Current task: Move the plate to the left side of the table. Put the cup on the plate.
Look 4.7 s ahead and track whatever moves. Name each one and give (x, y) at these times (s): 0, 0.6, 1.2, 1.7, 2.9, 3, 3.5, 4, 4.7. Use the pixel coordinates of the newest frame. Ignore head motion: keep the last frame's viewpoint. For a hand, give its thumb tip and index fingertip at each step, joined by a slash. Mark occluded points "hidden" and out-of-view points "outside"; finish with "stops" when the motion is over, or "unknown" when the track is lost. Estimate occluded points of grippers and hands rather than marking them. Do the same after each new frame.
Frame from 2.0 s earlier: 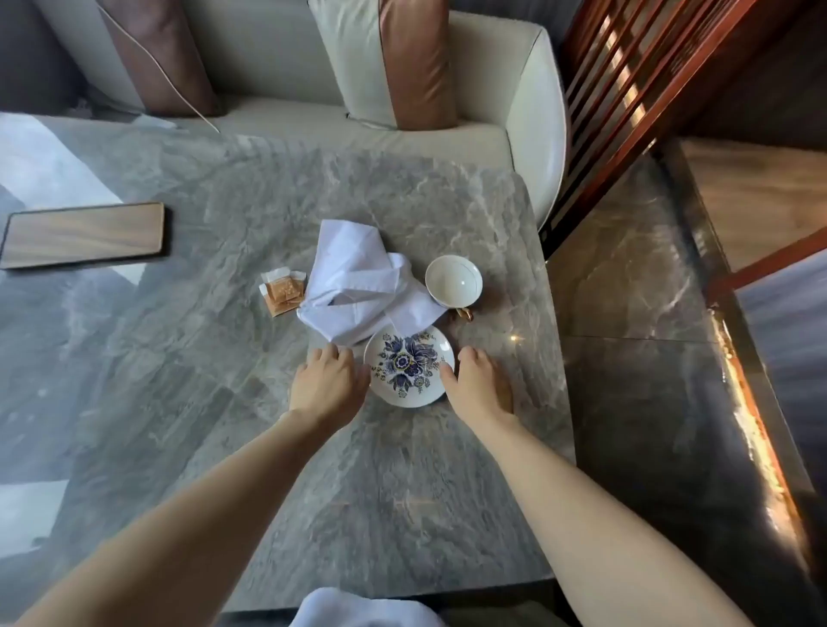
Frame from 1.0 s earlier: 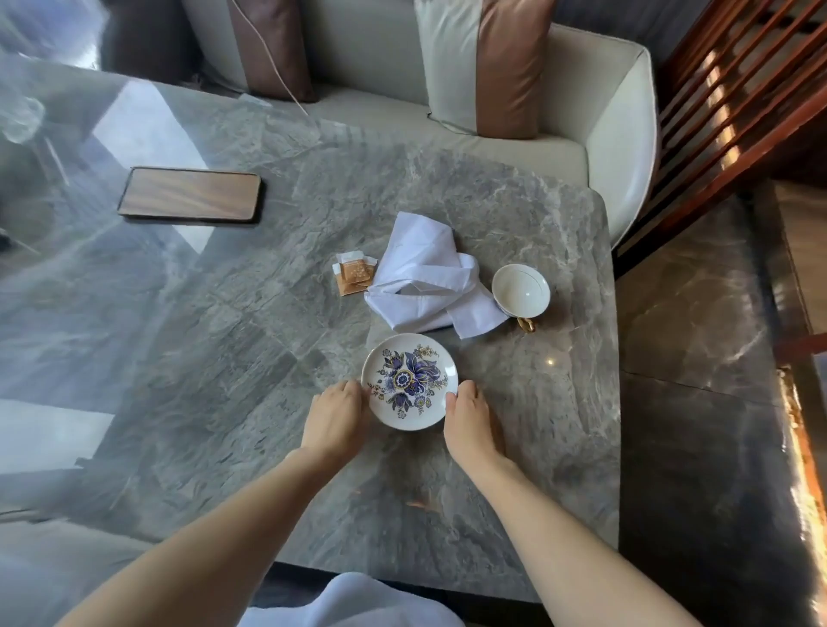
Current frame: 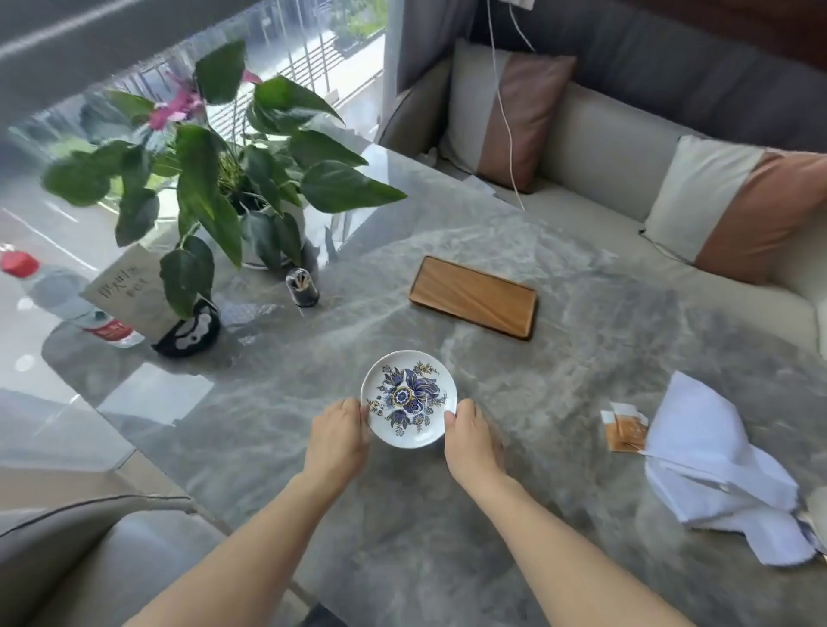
white plate with blue floral pattern: (408, 399) (379, 343) stops
white teacup with gold handle: (818, 517) (818, 517) (818, 517) (818, 517) outside outside outside (816, 505) (516, 405)
left hand: (361, 406)/(354, 427) (334, 334)/(326, 350) (337, 329)/(327, 348) (429, 421)/(409, 427) (633, 545)/(591, 489) (633, 544)/(592, 488) (634, 545)/(593, 489) (634, 538)/(593, 487) (409, 448)/(353, 424)
right hand: (450, 413)/(458, 420) (405, 356)/(418, 363) (417, 352)/(428, 364) (508, 420)/(516, 430) outside outside outside outside/(815, 550) (538, 421)/(526, 445)

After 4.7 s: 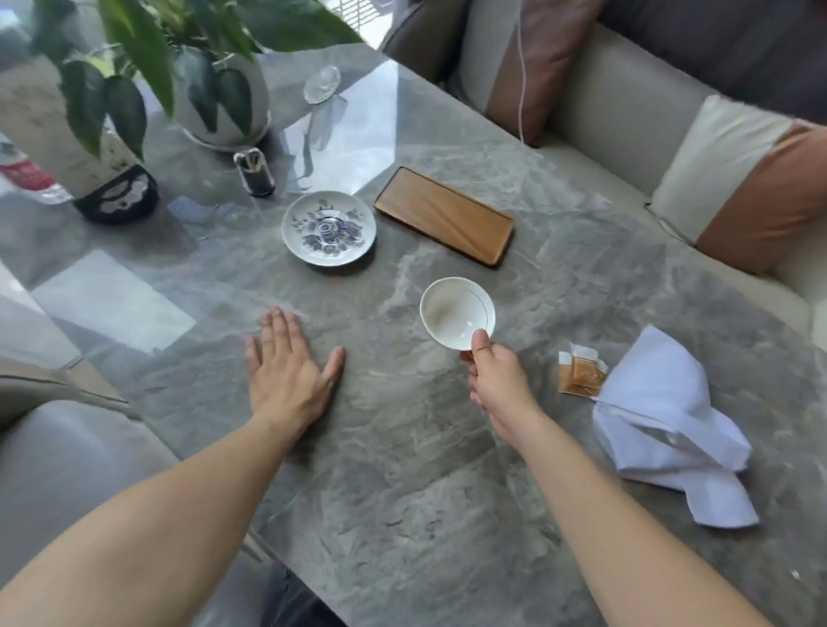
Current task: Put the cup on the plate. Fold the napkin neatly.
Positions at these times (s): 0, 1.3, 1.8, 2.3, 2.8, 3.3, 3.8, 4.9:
white teacup with gold handle: (457, 314) (335, 214) (333, 216) stops
white cloth napkin: (669, 424) (669, 424) (669, 424) (669, 424) (669, 424) (672, 414) (729, 489) outside
left hand: (337, 345)/(282, 313) (335, 343)/(285, 315) (333, 342)/(283, 312) (338, 342)/(284, 312) (438, 365)/(414, 337) (647, 427)/(624, 391) (779, 434)/(751, 436) outside/(825, 239)
right hand: (476, 330)/(460, 355) (354, 214)/(358, 244) (350, 212)/(362, 245) (444, 274)/(452, 294) (648, 414)/(663, 416) (740, 444)/(734, 455) outside outside

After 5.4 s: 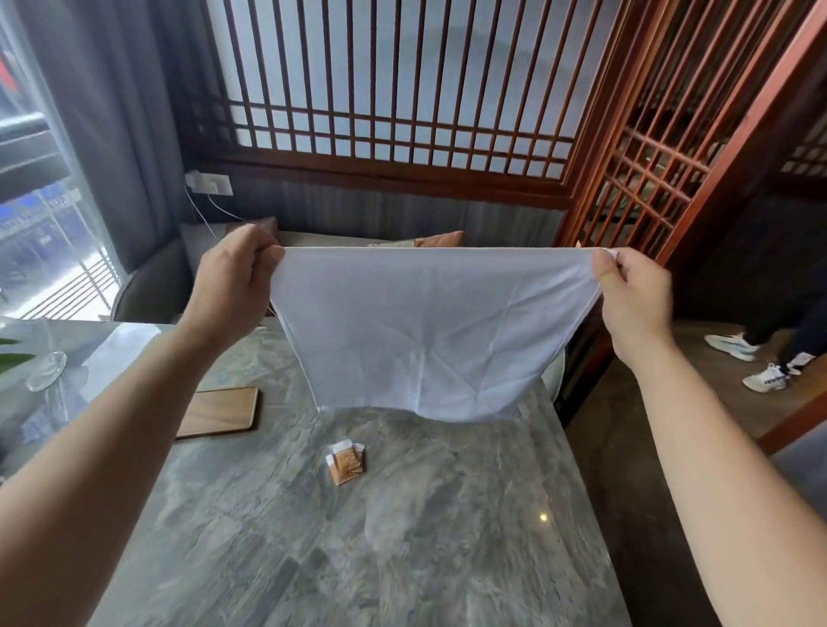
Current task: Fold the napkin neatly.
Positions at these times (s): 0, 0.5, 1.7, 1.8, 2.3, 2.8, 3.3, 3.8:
white cloth napkin: (426, 330) (385, 466) (373, 540) (373, 543) (375, 546) (371, 540) stops
left hand: (269, 252)/(266, 257) (240, 466)/(232, 483) (263, 477)/(261, 489) (266, 475)/(263, 484) (273, 474)/(265, 479) (357, 548)/(349, 513) (311, 547)/(290, 512) (361, 521)/(342, 486)
right hand: (600, 251)/(592, 275) (538, 472)/(528, 485) (476, 478)/(479, 485) (473, 476)/(477, 484) (468, 475)/(476, 480) (374, 541)/(384, 504) (435, 539)/(456, 502) (471, 548)/(497, 558)

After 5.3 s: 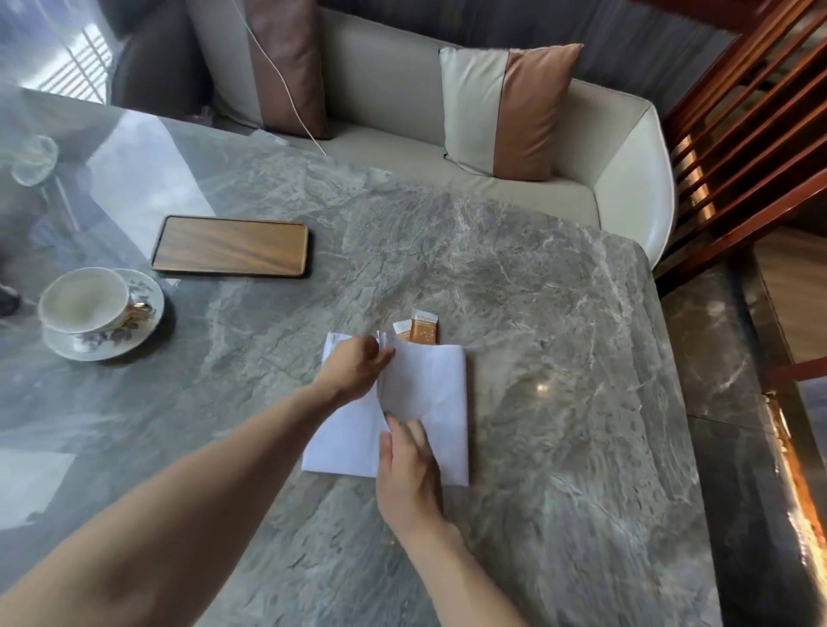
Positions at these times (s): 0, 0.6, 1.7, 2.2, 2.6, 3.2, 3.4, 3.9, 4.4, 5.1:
white cloth napkin: (407, 403) (379, 408) (382, 407) (377, 408) (377, 411) (376, 409) (374, 408) (373, 438) stops
left hand: (387, 345)/(366, 366) (334, 350)/(321, 358) (367, 402)/(343, 358) (342, 364)/(329, 328) (349, 358)/(334, 336) (347, 352)/(334, 347) (339, 348)/(329, 355) (320, 442)/(328, 427) (315, 470)/(324, 456) (370, 435)/(362, 394)
right hand: (387, 432)/(385, 409) (313, 457)/(321, 431) (404, 410)/(437, 373) (442, 378)/(463, 362) (432, 361)/(443, 356) (436, 360)/(434, 351) (433, 366)/(438, 360) (433, 456)/(436, 451) (431, 481)/(436, 474) (384, 440)/(395, 398)

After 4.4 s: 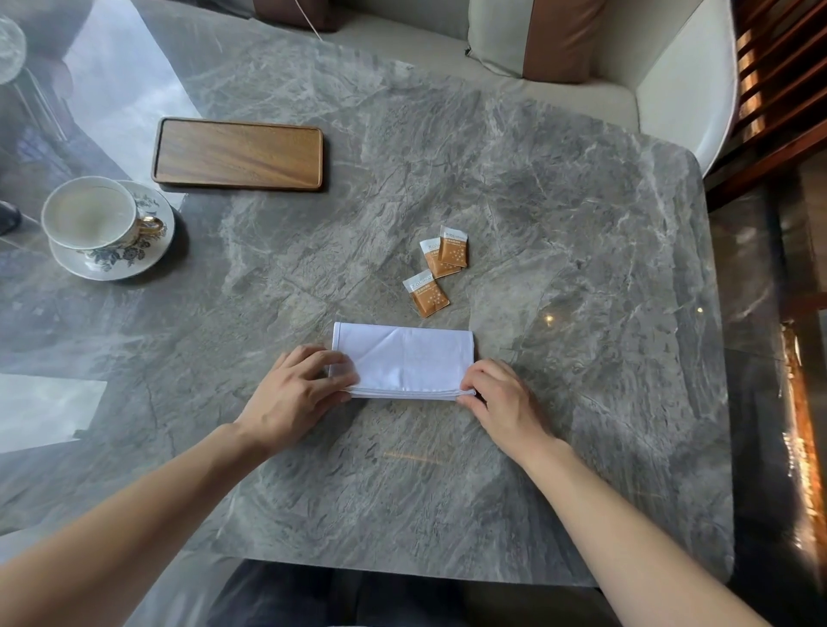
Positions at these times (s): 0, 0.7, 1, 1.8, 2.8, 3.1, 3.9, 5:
white cloth napkin: (403, 361) (403, 361) (404, 363) (409, 364) (388, 359) (365, 348) (362, 360) (339, 372)
left hand: (348, 389)/(355, 376) (401, 356)/(390, 316) (387, 359)/(368, 312) (411, 369)/(398, 322) (371, 350)/(363, 308) (332, 363)/(325, 318) (350, 362)/(337, 319) (306, 351)/(304, 354)
right hand: (462, 400)/(468, 393) (414, 361)/(424, 320) (423, 366)/(450, 321) (439, 350)/(459, 334) (410, 367)/(420, 368) (341, 380)/(354, 370) (371, 365)/(383, 324) (364, 378)/(370, 378)

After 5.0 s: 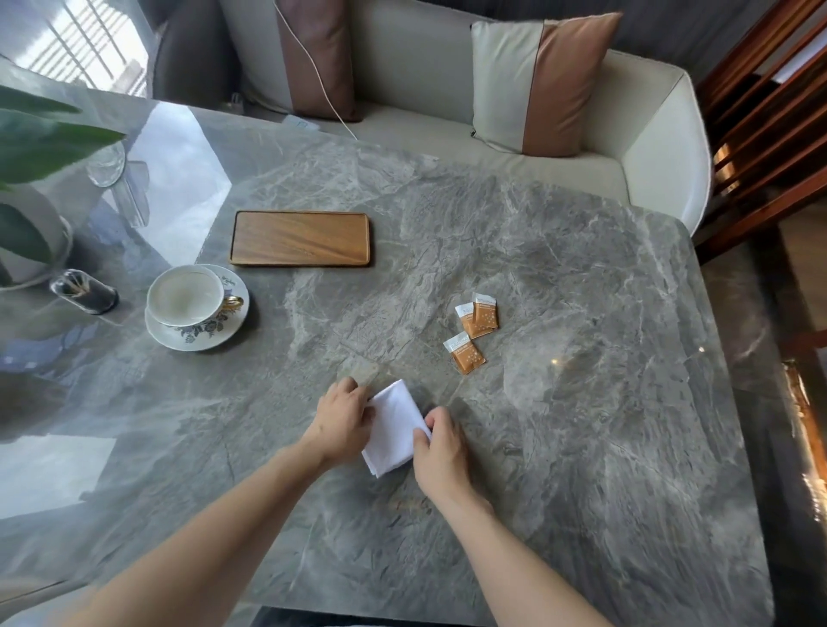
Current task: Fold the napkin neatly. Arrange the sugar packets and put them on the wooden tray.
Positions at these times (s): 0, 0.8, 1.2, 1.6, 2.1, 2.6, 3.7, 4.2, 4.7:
white cloth napkin: (393, 427) (215, 405) (194, 391) (188, 391) (189, 389) (176, 393) stops
orange and white sugar packets: (473, 328) (473, 328) (473, 328) (473, 328) (473, 328) (473, 328) (475, 324) (464, 327) (443, 334)
left hand: (366, 408)/(363, 411) (162, 385)/(165, 417) (149, 370)/(145, 392) (146, 384)/(137, 361) (161, 395)/(141, 358) (325, 373)/(310, 353) (468, 352)/(455, 341) (442, 339)/(429, 331) (424, 326)/(424, 322)
right hand: (420, 432)/(426, 433) (240, 387)/(244, 400) (209, 379)/(228, 383) (195, 401)/(224, 367) (190, 407)/(218, 359) (375, 371)/(392, 347) (483, 312)/(498, 305) (475, 323)/(491, 312) (447, 335)/(461, 330)

